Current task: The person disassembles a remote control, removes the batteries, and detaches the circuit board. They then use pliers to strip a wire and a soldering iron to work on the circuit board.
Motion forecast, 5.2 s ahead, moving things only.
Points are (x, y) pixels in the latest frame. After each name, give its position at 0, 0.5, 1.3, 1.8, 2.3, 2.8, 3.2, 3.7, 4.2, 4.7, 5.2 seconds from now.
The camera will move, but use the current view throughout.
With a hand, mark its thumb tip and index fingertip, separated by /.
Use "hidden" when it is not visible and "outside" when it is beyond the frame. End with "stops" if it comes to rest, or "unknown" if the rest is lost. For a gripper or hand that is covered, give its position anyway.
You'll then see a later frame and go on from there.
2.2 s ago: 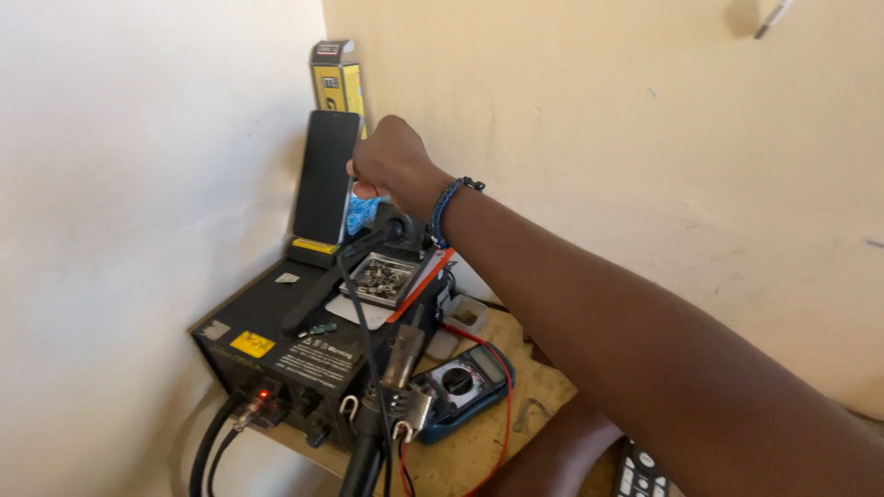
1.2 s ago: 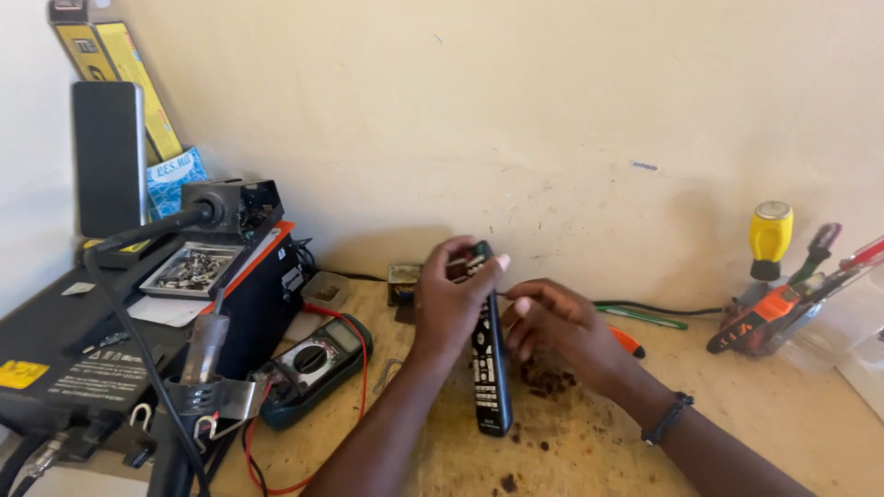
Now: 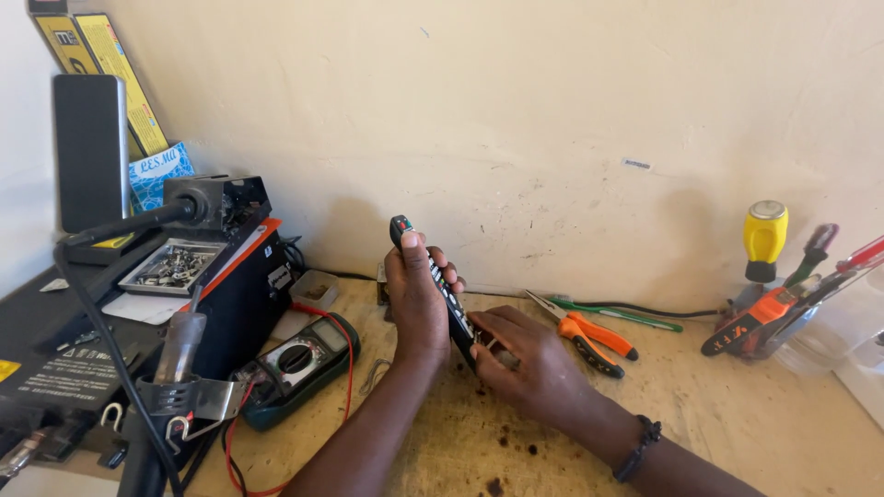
black remote body with green circuit board: (439, 293) (444, 292) (421, 282) (431, 285) (446, 288) (467, 262) (465, 266) (487, 280) (544, 326) (554, 332) (534, 322)
remote front cover with white rubber keypad: (443, 289) (449, 288) (421, 283) (430, 285) (444, 288) (474, 258) (474, 263) (493, 277) (560, 326) (572, 331) (574, 333)
thin metal pry tool: (495, 348) hidden hidden hidden hidden (500, 280) (506, 283) hidden hidden hidden hidden
left hand: (404, 237)/(426, 248) (413, 242)/(438, 246) (356, 232)/(425, 215) (372, 228)/(443, 219) (398, 232)/(461, 232) (493, 285)/(485, 241) (491, 297)/(493, 258) (509, 323)/(509, 265) (565, 361)/(571, 310) (579, 367)/(575, 334) (548, 354)/(564, 320)
right hand: (474, 346)/(465, 313) (482, 352)/(468, 322) (461, 376)/(469, 304) (463, 375)/(459, 316) (470, 388)/(464, 321) (505, 354)/(483, 288) (507, 344)/(480, 295) (518, 309)/(497, 276) (556, 276)/(552, 216) (566, 271)/(551, 236) (570, 263)/(551, 230)

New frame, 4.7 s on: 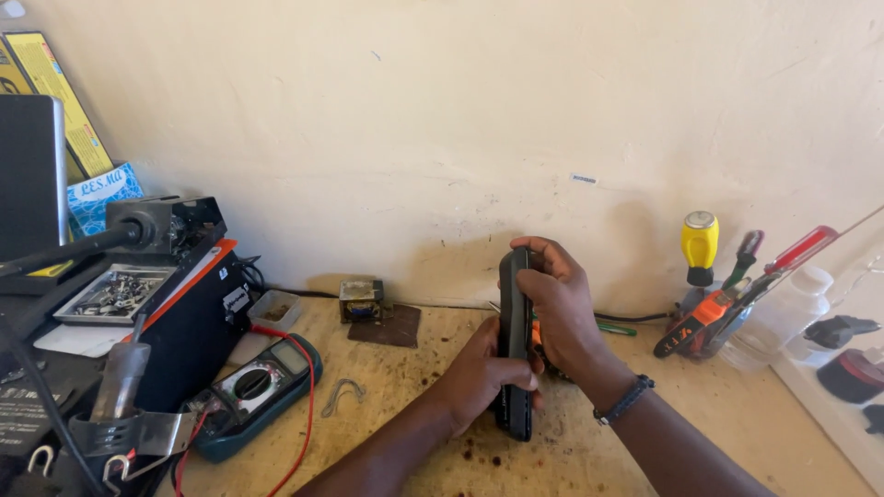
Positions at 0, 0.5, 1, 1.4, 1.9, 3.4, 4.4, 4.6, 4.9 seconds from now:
black remote body with green circuit board: (514, 342) (495, 334) (467, 327) (458, 319) (426, 339) (403, 327) (410, 330) (403, 324) (392, 309)
remote front cover with white rubber keypad: (525, 342) (527, 344) (652, 369) (658, 382) (666, 398) stops
blue and black AAA battery: hidden hidden hidden hidden (438, 397) (409, 380) hidden hidden hidden
blue and black AAA battery: hidden hidden hidden hidden (433, 399) (402, 383) hidden hidden hidden
left hand: (538, 376)/(534, 343) (509, 364)/(524, 330) (471, 320)/(479, 308) (465, 302)/(474, 293) (387, 259)/(456, 286) (387, 258)/(425, 291) (394, 259)/(430, 293) (383, 255)/(422, 284) (356, 258)/(382, 281)
right hand: (522, 283)/(508, 249) (526, 275)/(508, 243) (597, 315)/(571, 297) (570, 348)/(560, 337) (552, 364)/(555, 361) (405, 400)/(409, 396) (412, 400)/(417, 374) (422, 399)/(417, 372) (439, 386)/(437, 348)

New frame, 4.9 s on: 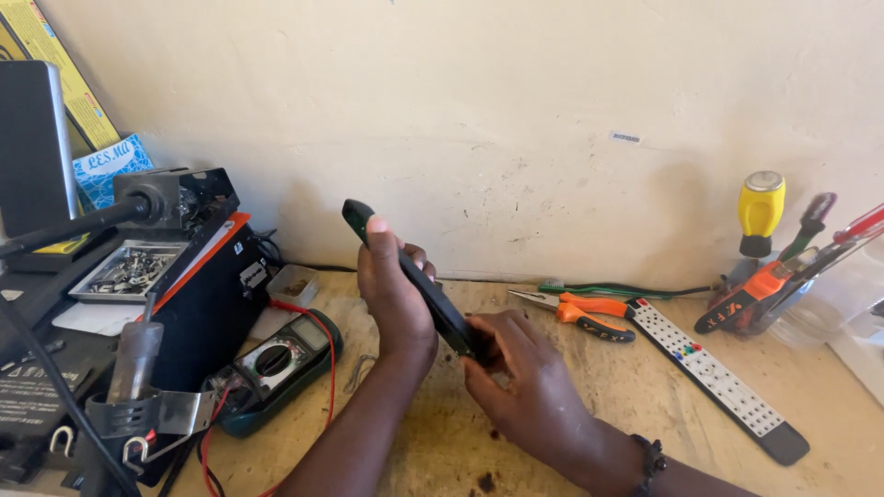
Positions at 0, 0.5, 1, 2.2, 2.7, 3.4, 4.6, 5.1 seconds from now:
black remote body with green circuit board: (416, 283) (431, 274) (474, 238) (429, 251) (449, 248) (433, 236) (426, 235) (425, 242)
left hand: (375, 228)/(405, 253) (409, 236)/(423, 245) (498, 281)/(497, 250) (464, 273)/(476, 267) (474, 268)/(486, 270) (451, 246)/(469, 248) (442, 246)/(468, 252) (434, 242)/(466, 255)
right hand: (466, 365)/(465, 325) (478, 342)/(469, 333) (504, 315)/(493, 307) (481, 336)/(488, 297) (508, 314)/(496, 302) (518, 348)/(519, 342) (510, 321)/(494, 309) (511, 331)/(499, 319)

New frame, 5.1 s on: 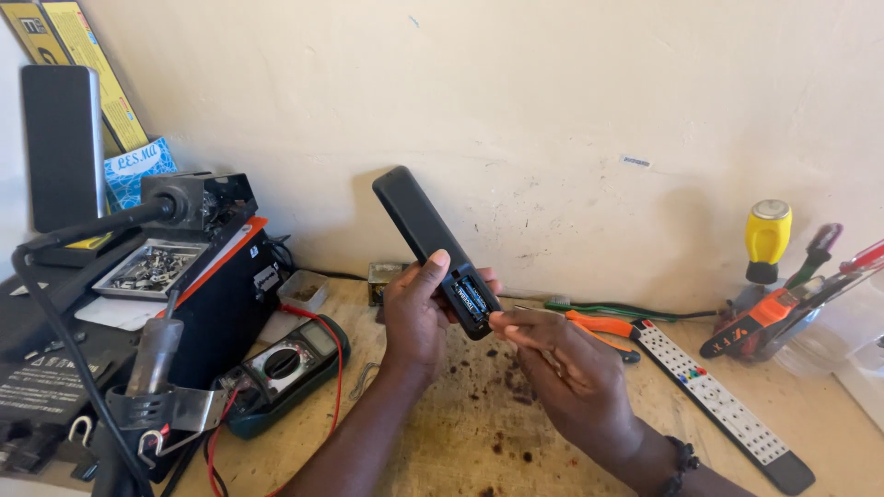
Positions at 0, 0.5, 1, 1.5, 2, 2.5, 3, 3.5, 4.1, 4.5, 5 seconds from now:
black remote body with green circuit board: (437, 253) (436, 256) (430, 243) (451, 246) (466, 249) (437, 251) (470, 262) (465, 261) (485, 276) (485, 277) (505, 277)
blue and black AAA battery: (475, 297) (475, 295) (479, 296) (489, 306) (496, 313) (489, 301) (511, 361) (540, 351) stops
blue and black AAA battery: (467, 302) (466, 300) (468, 301) (478, 310) (485, 316) (475, 305) (492, 321) (494, 316) (509, 333) (509, 335) (519, 341)
thin metal pry tool: hidden hidden hidden hidden hidden (499, 320) (510, 308) (520, 297) (520, 307) hidden hidden
left hand: (445, 252)/(475, 267) (441, 254)/(472, 271) (451, 260)/(471, 264) (471, 273)/(486, 280) (481, 279)/(494, 289) (459, 262)/(473, 282) (485, 279)/(469, 318) (480, 270)/(474, 300) (498, 284)/(472, 325) (501, 285)/(478, 326) (520, 300)/(523, 319)
right hand: (518, 343)/(507, 331) (513, 356)/(513, 357) (525, 326)/(509, 313) (518, 341)/(502, 332) (523, 349)/(507, 338) (513, 339)/(506, 321) (537, 319)/(524, 317) (537, 315)/(524, 302) (536, 314)/(523, 303) (532, 319)/(519, 304) (543, 303)/(525, 300)

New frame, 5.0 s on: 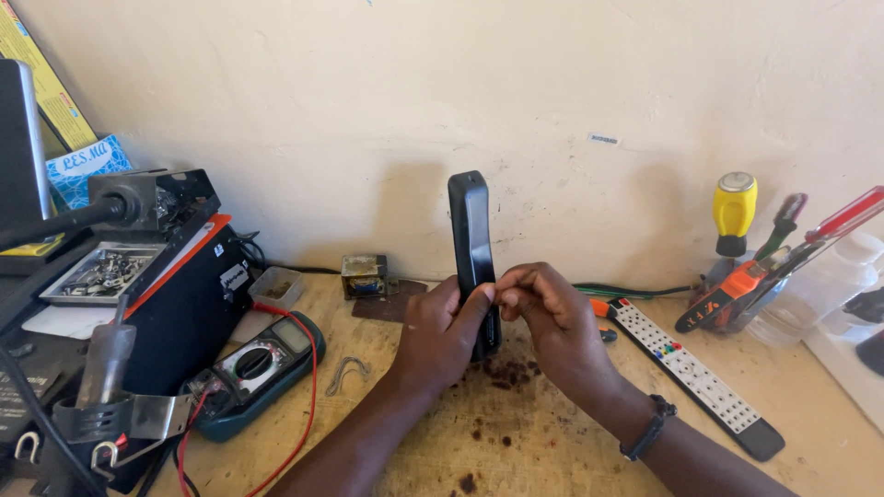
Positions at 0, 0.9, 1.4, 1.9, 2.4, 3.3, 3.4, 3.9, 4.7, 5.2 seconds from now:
black remote body with green circuit board: (474, 265) (460, 263) (478, 270) (468, 266) (436, 246) (460, 251) (467, 259) (454, 287) (488, 314) (495, 320)
blue and black AAA battery: (490, 329) (487, 323) (496, 329) (499, 325) (497, 298) (499, 300) (499, 300) (500, 301) hidden hidden
left hand: (489, 287)/(494, 307) (468, 274)/(480, 298) (491, 286)/(494, 313) (485, 282)/(479, 315) (457, 259)/(470, 279) (449, 212)/(464, 210) (472, 221)/(468, 228) (460, 244)/(440, 252) (508, 278)/(477, 286) (510, 283)/(486, 287)
right hand: (513, 289)/(495, 287) (512, 297)/(492, 293) (514, 290)/(501, 291) (515, 292)/(501, 293) (517, 292)/(500, 292) (492, 307)/(466, 312) (502, 291)/(481, 295) (518, 289)/(517, 276) (510, 256)/(507, 249) (517, 263)/(508, 250)

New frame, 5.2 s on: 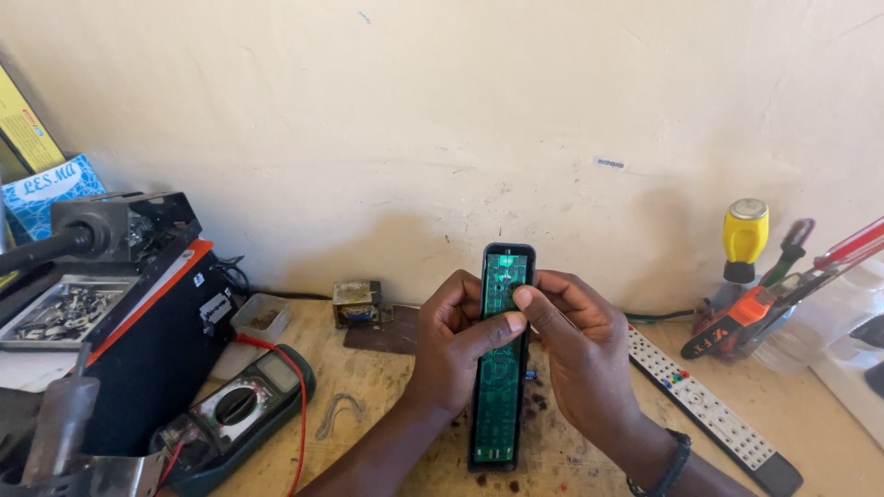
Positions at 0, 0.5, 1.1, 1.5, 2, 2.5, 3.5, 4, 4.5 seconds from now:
black remote body with green circuit board: (501, 355) (506, 355) (511, 359) (509, 358) (510, 358) (515, 362) (513, 363) (513, 365) (508, 375)
left hand: (517, 315)/(492, 319) (515, 309)/(526, 288) (518, 312)/(531, 280) (515, 313)/(529, 282) (515, 316)/(526, 283) (522, 326)/(531, 286) (514, 326)/(529, 291) (513, 327)/(529, 298) (505, 311)/(530, 311)
right hand: (524, 293)/(513, 278) (526, 286)/(516, 275) (529, 289)/(511, 276) (536, 298)/(515, 270) (539, 300)/(523, 270) (539, 296)/(528, 281) (543, 307)/(526, 275) (544, 312)/(526, 276) (534, 314)/(524, 282)

